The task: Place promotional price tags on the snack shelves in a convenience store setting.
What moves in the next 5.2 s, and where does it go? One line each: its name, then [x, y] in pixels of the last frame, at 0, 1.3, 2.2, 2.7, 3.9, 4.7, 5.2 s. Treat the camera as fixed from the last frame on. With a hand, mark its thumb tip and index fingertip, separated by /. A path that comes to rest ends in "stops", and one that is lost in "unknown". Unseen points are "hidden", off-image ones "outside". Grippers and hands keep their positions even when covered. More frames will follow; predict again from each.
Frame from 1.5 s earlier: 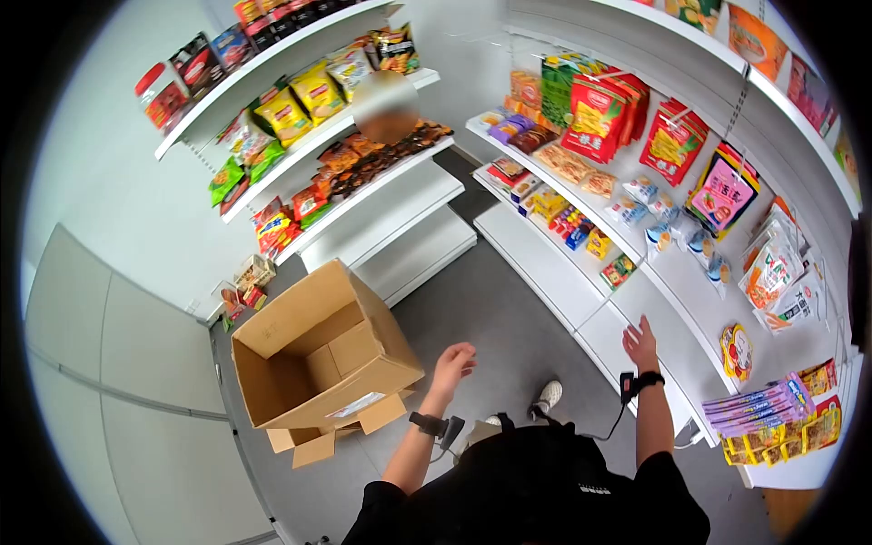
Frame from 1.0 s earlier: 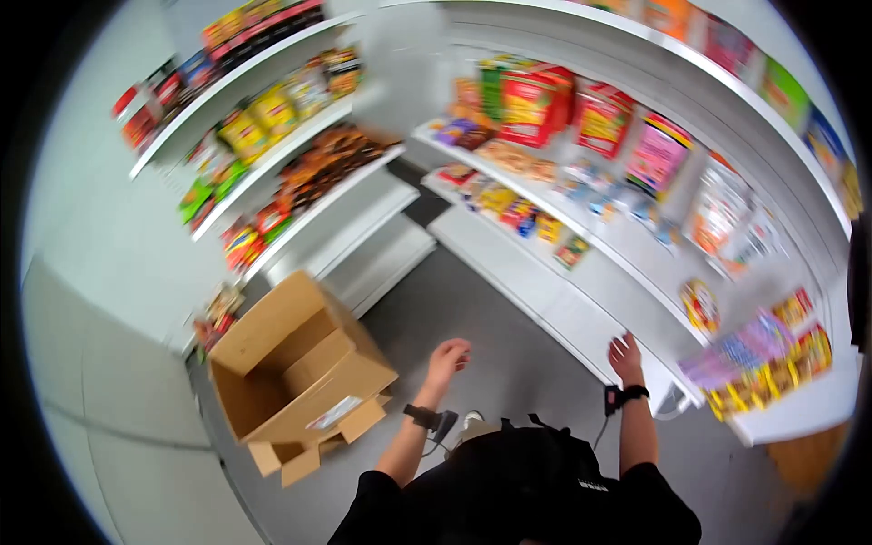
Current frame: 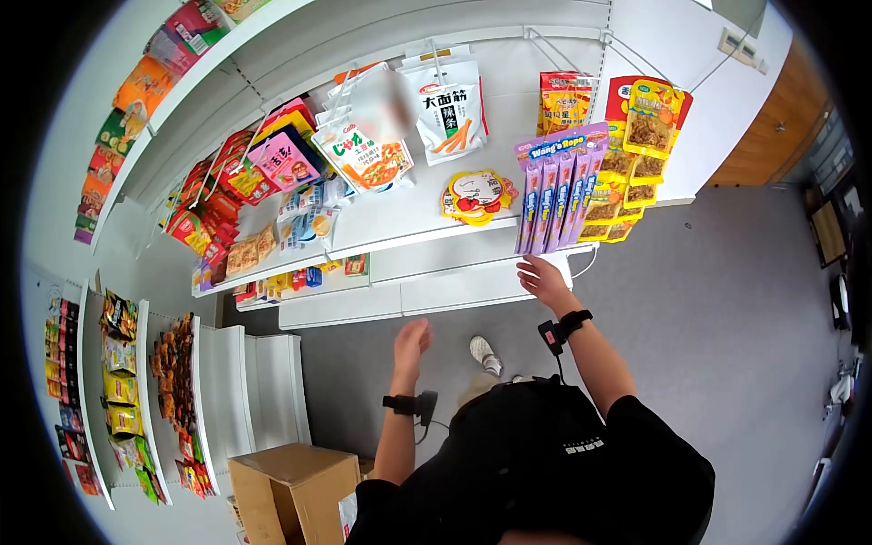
white and yellow 5.99 price tag: hidden hidden [472, 201] [474, 206] [470, 199] [503, 204] [545, 199]
white and yellow 5.9 price tag: [477, 193] [472, 191] [472, 177] [472, 177] [455, 186] [462, 190] [462, 190]
left hand: [422, 323]/[426, 322] [470, 226]/[471, 225] [467, 194]/[456, 197] [465, 189]/[445, 185] [443, 196]/[432, 197] [482, 203]/[478, 185] [520, 216]/[519, 215]
right hand: [531, 257]/[524, 258] [495, 190]/[495, 195] [495, 181]/[490, 185] [492, 181]/[496, 187] [489, 192]/[487, 196] [535, 206]/[533, 198] [576, 205]/[574, 181]

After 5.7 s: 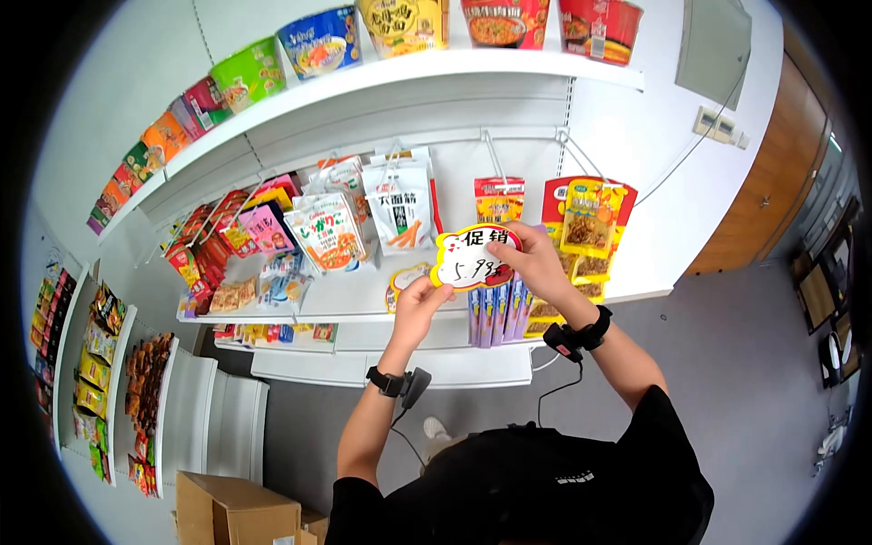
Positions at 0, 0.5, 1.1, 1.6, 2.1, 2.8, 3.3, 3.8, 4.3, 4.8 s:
white and yellow 5.99 price tag: [476, 258] [538, 86] [539, 84] [537, 85] [539, 85] [532, 79] [546, 86] stops
left hand: [449, 288]/[450, 283] [445, 291]/[446, 282] [445, 299]/[446, 290] [445, 305]/[446, 296] [439, 311]/[440, 305] [442, 309]/[444, 304] [406, 317]/[409, 318] [379, 316]/[383, 318] [378, 318]/[382, 320] [398, 303]/[398, 301]
right hand: [492, 247]/[489, 241] [557, 68]/[559, 64] [555, 61]/[576, 48] [553, 65]/[573, 50] [563, 79]/[574, 62] [524, 95]/[529, 67] [443, 255]/[438, 250] [427, 288]/[421, 290] [427, 281]/[423, 286] [427, 275]/[422, 278]

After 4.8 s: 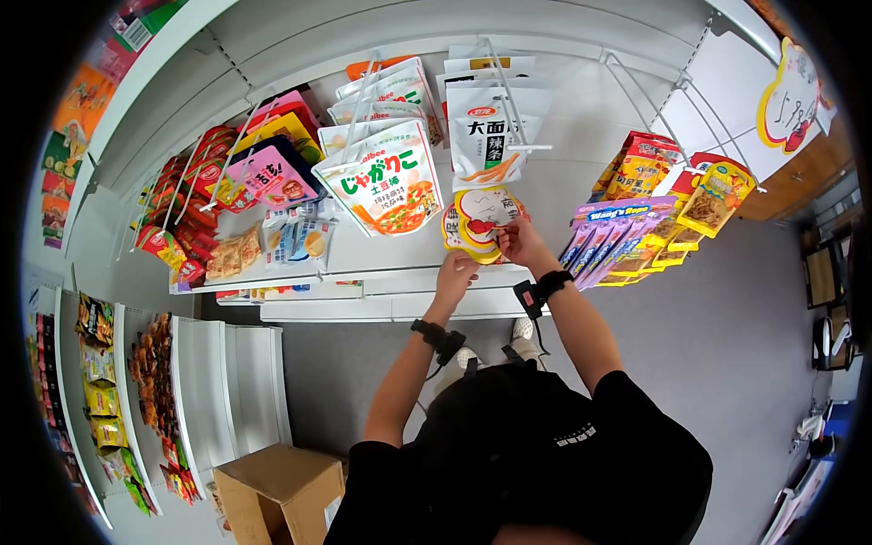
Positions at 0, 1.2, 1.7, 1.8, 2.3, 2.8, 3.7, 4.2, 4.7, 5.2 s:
white and yellow 5.9 price tag: [484, 218] [514, 221] [487, 246] [478, 256] [476, 292] [518, 361] [372, 422] [252, 456] [192, 414] [103, 308]
white and yellow 6.69 price tag: hidden [510, 253] [489, 289] [483, 298] [485, 332] [505, 396] [351, 448] [292, 469] [263, 468] [215, 405]
left hand: [475, 262]/[470, 256] [455, 250]/[454, 270] [463, 259]/[471, 252] [467, 268]/[471, 256] [475, 305]/[469, 283] [510, 373]/[503, 357] [341, 450]/[340, 444] [285, 472]/[284, 465] [258, 472]/[257, 467] [211, 410]/[211, 406]
right hand: [507, 222]/[502, 227] [546, 225]/[547, 230] [523, 245]/[517, 245] [516, 253]/[504, 252] [509, 284]/[495, 283] [540, 355]/[532, 348] [388, 424]/[370, 421] [260, 465]/[247, 445] [198, 422]/[192, 407] [102, 318]/[97, 300]

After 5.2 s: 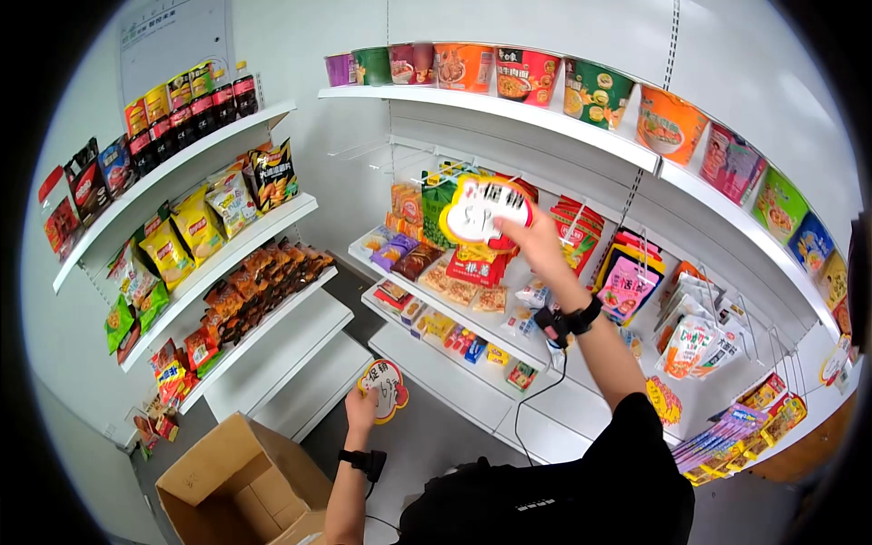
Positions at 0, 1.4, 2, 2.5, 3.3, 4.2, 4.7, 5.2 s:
white and yellow 5.9 price tag: [485, 213] [509, 109] [517, 119] stops
white and yellow 6.69 price tag: [383, 390] [402, 331] [400, 322] [399, 325] [397, 345] [469, 323] stops
left hand: [373, 390]/[373, 385] [395, 324]/[400, 322] [392, 310]/[398, 312] [390, 311]/[400, 315] [393, 342]/[399, 340] [384, 331]/[387, 328] [375, 334]/[377, 332] [368, 338]/[371, 336]
right hand: [498, 222]/[499, 203] [521, 108]/[553, 99] [485, 165]/[508, 149] [416, 323]/[420, 324] [403, 346]/[403, 344] [473, 324]/[475, 326] [472, 325]/[484, 339] [473, 327]/[483, 349]

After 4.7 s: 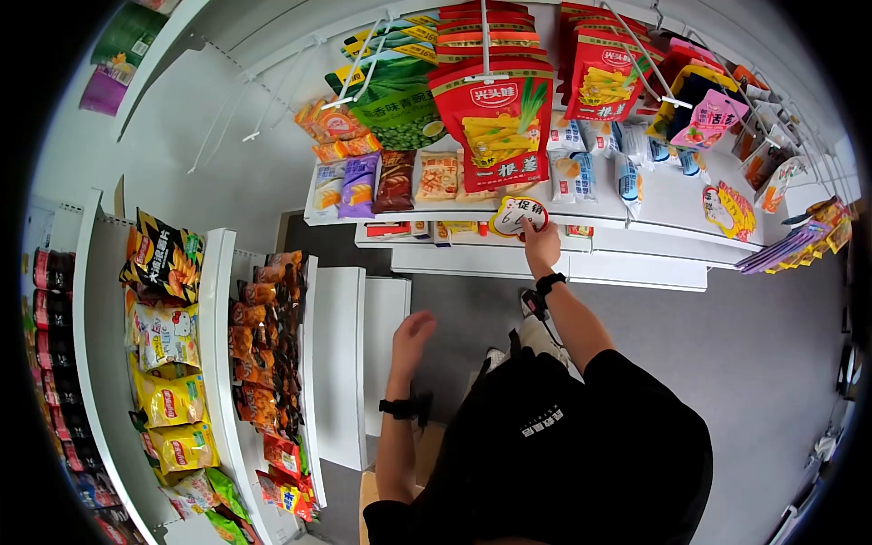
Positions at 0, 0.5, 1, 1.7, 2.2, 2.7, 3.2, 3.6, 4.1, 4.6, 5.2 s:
left hand: [431, 324]/[428, 314] [429, 337]/[427, 327] [450, 340]/[452, 337] [557, 347]/[558, 346] [661, 355]/[658, 355] [684, 312]/[681, 315] [725, 246]/[721, 246] [724, 247]/[720, 245] [736, 229]/[732, 221] [752, 220]/[743, 198] [730, 224]/[725, 225]
right hand: [523, 220]/[542, 226] [522, 220]/[542, 233] [569, 271]/[564, 278] [684, 351]/[677, 350] [726, 389]/[723, 388] [744, 371]/[741, 368] [766, 296]/[760, 292] [759, 227]/[752, 226] [749, 215]/[750, 220] [757, 219]/[758, 224] [760, 224]/[757, 226]

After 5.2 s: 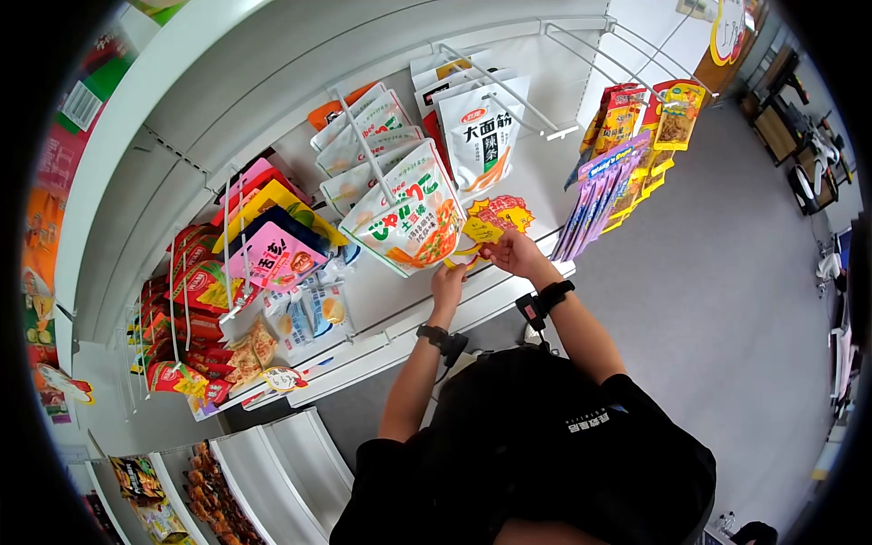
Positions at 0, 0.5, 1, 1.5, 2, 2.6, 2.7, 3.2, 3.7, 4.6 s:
yellow starburst 29.99 price tag: [484, 230] [484, 234] [510, 201] [505, 243] [521, 264] [576, 293] [573, 299] [545, 321] [529, 321] [470, 312]
white and yellow promotional price tag: [465, 259] [463, 262] [448, 248] [473, 259] [479, 272] [534, 306] [535, 315] [507, 342] [455, 373] [414, 427]
left hand: [464, 263]/[465, 264] [467, 273]/[466, 274] [441, 257]/[444, 268] [476, 276]/[486, 274] [487, 285]/[493, 278] [551, 329]/[547, 317] [553, 339]/[548, 327] [535, 368]/[525, 364] [475, 398]/[468, 394] [428, 445]/[421, 440]
right hand: [500, 236]/[496, 242] [499, 240]/[496, 247] [529, 208]/[519, 209] [529, 253]/[529, 260] [541, 290]/[533, 292] [598, 308]/[590, 303] [597, 312]/[591, 308] [573, 334]/[570, 336] [558, 331]/[552, 335] [488, 330]/[482, 321]

